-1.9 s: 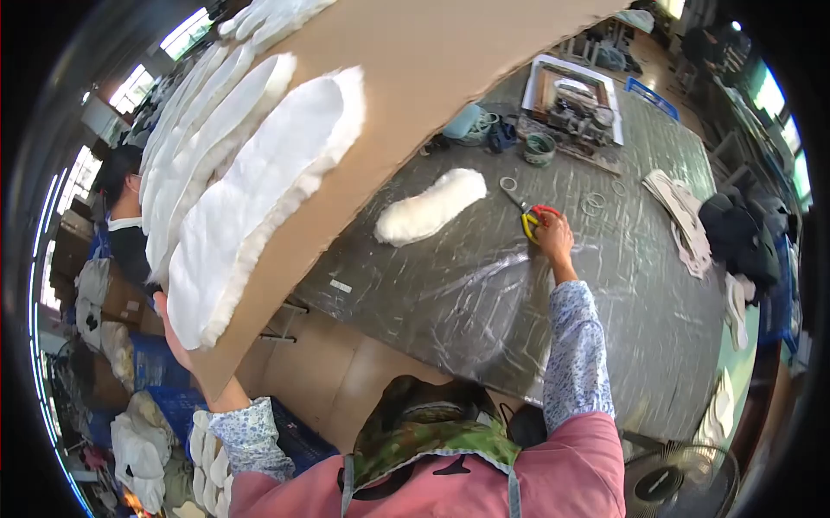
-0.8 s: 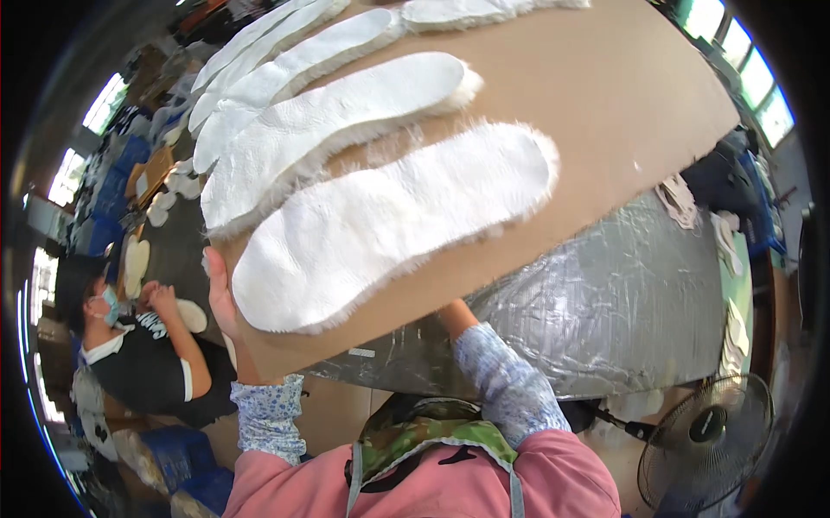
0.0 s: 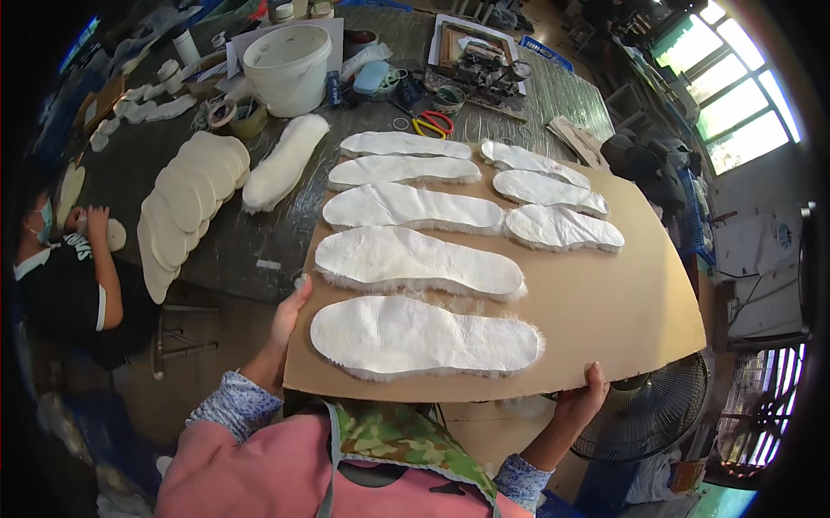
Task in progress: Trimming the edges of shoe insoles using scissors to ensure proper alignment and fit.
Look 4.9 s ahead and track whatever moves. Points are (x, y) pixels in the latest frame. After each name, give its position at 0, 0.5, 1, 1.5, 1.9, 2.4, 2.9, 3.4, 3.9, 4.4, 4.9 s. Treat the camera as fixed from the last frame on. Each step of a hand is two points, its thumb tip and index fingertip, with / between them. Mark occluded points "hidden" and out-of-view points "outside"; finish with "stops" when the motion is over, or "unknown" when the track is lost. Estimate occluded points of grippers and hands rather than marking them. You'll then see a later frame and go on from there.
brown cardboard sheet: (506, 265) (483, 335) (443, 430) outside outside (660, 499) (687, 433) (705, 375) (704, 316) (678, 295) (682, 307)
white fur-lined insole: (421, 337) (431, 249) (410, 266) (410, 266) (410, 266) (410, 266) hidden hidden hidden hidden hidden
white fur-lined insole: (418, 262) (409, 217) (399, 234) (399, 234) (399, 234) (399, 234) hidden hidden hidden hidden hidden
white fur-lined insole: (412, 208) (393, 193) (390, 197) (390, 197) (390, 197) (390, 197) hidden hidden hidden hidden hidden
white fur-lined insole: (403, 171) (379, 171) (383, 164) (383, 164) (383, 164) (383, 164) hidden hidden hidden hidden hidden
white fur-lined insole: (405, 145) (379, 144) (379, 144) (379, 144) (379, 144) (379, 144) hidden hidden hidden hidden hidden
white fur-lined insole: (563, 229) (512, 205) (499, 221) (499, 221) (499, 221) (499, 221) hidden hidden hidden hidden hidden
white fur-lined insole: (550, 192) (503, 184) (503, 185) (503, 185) (503, 185) (503, 185) hidden hidden hidden hidden hidden
white fur-lined insole: (534, 162) (494, 158) (494, 158) (494, 158) (494, 158) (494, 158) hidden hidden hidden hidden hidden
left hand: (305, 278)/(339, 276) (322, 307)/(357, 313) (294, 413)/(336, 429) (310, 484)/(350, 504) (539, 457)/(564, 443) (613, 461)/(614, 456) (642, 423)/(639, 422) (660, 393)/(653, 381) (650, 419)/(648, 422) (664, 412)/(662, 402) (664, 428)/(661, 411)
right hand: (596, 365)/(602, 347) (607, 358)/(600, 346) (675, 402)/(667, 381) (748, 469)/(749, 441) unknown

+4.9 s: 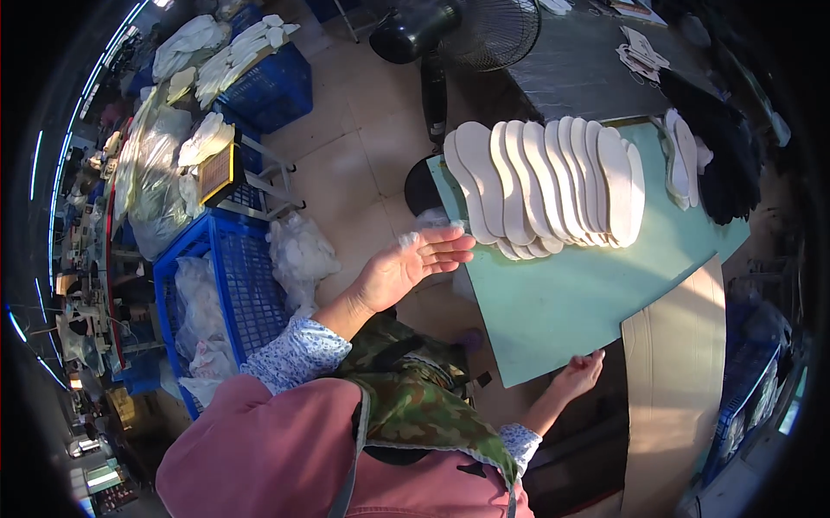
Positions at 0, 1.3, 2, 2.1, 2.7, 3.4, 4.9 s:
left hand: (411, 232)/(460, 232) (352, 286)/(364, 232) (347, 330)/(366, 299) (346, 331)/(367, 301) (388, 395)/(406, 422) (441, 501)/outside outside
right hand: (602, 355)/(593, 355) (357, 294)/(359, 311) (392, 283)/(393, 288) (380, 282)/(384, 287) (428, 419)/(431, 412) (508, 513)/(492, 515) outside

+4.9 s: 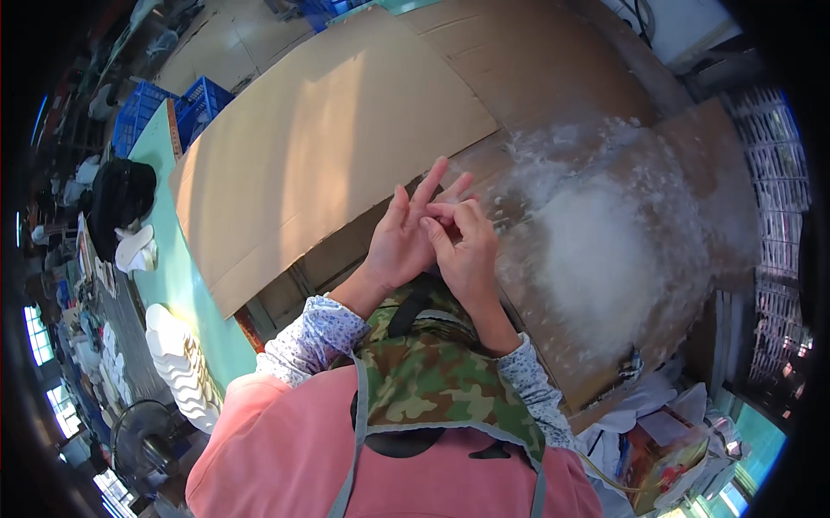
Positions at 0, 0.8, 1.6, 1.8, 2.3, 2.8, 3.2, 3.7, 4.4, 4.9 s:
left hand: (396, 181)/(445, 163) (436, 69)/(433, 89) outside outside (346, 72)/(354, 85) (223, 425)/(220, 424) (250, 517)/(251, 512) outside outside/(209, 517) (180, 499)/(183, 501)
right hand: (423, 224)/(433, 204) (588, 142)/(583, 143) (557, 204)/(557, 205) (555, 209)/(556, 210) (471, 167)/(473, 156) (264, 364)/(260, 360) (258, 493)/(257, 490) (243, 514)/(242, 513) (206, 516)/(205, 514) (177, 484)/(177, 482)

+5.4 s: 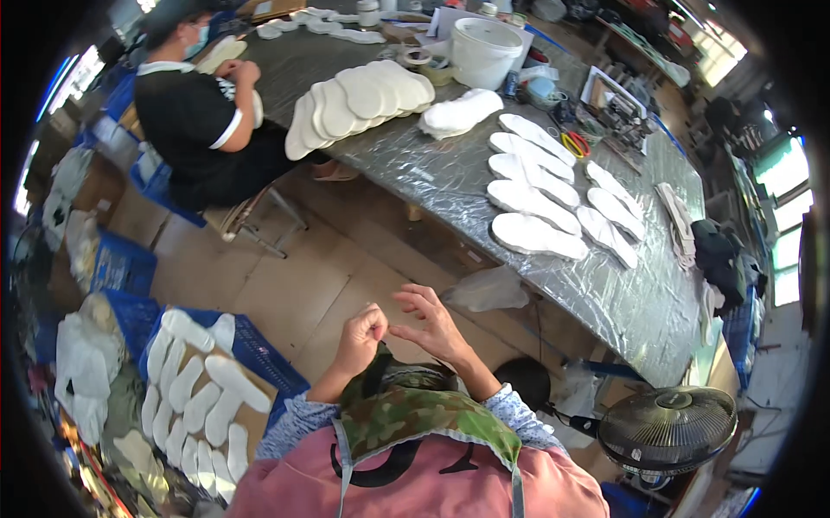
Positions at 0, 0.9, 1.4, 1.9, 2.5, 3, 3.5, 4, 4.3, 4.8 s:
beige felt insole: hidden hidden hidden hidden hidden (363, 95) (363, 95) (370, 48) (431, 58) (528, 216)
white fur-lined insole: (538, 237) (538, 237) (534, 270) (524, 250) (525, 252) (528, 239) stops
left hand: (379, 327)/(379, 334) (449, 221)/(450, 218) (478, 224)/(480, 221) (469, 229)/(470, 223) (472, 231)/(471, 223) (447, 200)/(446, 200) (363, 157)/(367, 151) (351, 140)/(355, 130) (408, 51)/(405, 21) (491, 180)/(490, 166)
right hand: (397, 316)/(399, 306) (515, 246)/(514, 248) (587, 274)/(594, 274) (573, 277)/(576, 273) (584, 279)/(586, 273) (590, 268)/(591, 269) (399, 130)/(395, 118) (396, 49)/(390, 41) (442, 43)/(425, 24) (558, 256)/(555, 253)

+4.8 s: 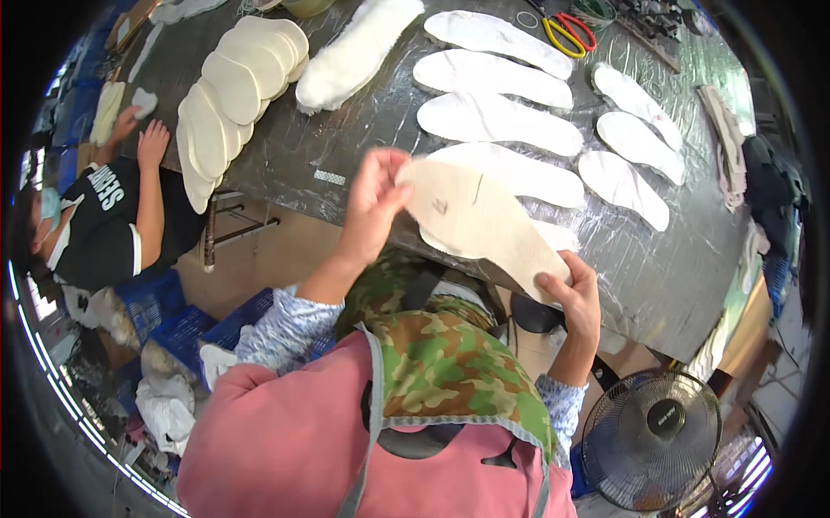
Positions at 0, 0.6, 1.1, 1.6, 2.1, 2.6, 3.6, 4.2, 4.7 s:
beige felt insole: (482, 227) (507, 254) (500, 249) (493, 258) (498, 258) (495, 250) (494, 250) stops
left hand: (409, 188)/(403, 159) (430, 252)/(429, 238) (413, 249)/(412, 215) (405, 259)/(409, 218) (410, 247)/(415, 215) (402, 240)/(406, 211) (406, 247)/(411, 216) (413, 245)/(416, 218) (415, 241)/(421, 223)
right hand: (532, 282)/(533, 264) (574, 275)/(579, 257) (573, 268)/(578, 252) (570, 271)/(570, 239) (574, 282)/(578, 263) (563, 279)/(571, 266) (563, 272)/(567, 259) stops

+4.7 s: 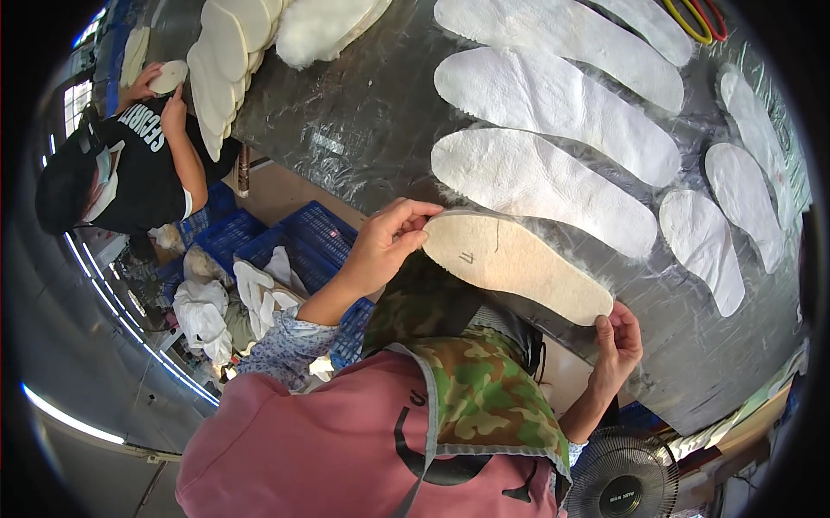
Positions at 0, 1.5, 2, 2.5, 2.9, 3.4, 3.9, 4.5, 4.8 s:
beige felt insole: (516, 263) (521, 269) (522, 260) (523, 254) (525, 253) (525, 255) (548, 302) (593, 275) (670, 350)
white fur-lined insole: (524, 237) (524, 237) hidden hidden hidden hidden (534, 274) (591, 183) (674, 269)
left hand: (422, 234)/(435, 211) (414, 232)/(424, 210) (527, 306)/(571, 283) (499, 297)/(525, 248) (477, 270)/(491, 226) (433, 224)/(438, 191) (428, 233)/(478, 224) (592, 298)/(617, 259) (591, 368)/(646, 372)
right hand: (603, 315)/(611, 306) (597, 311)/(605, 302) (604, 311)/(614, 307) (551, 295)/(591, 261) (513, 295)/(551, 243) (527, 247)/(546, 214) (536, 246)/(514, 244) (663, 261)/(655, 222) (713, 346)/(747, 273)

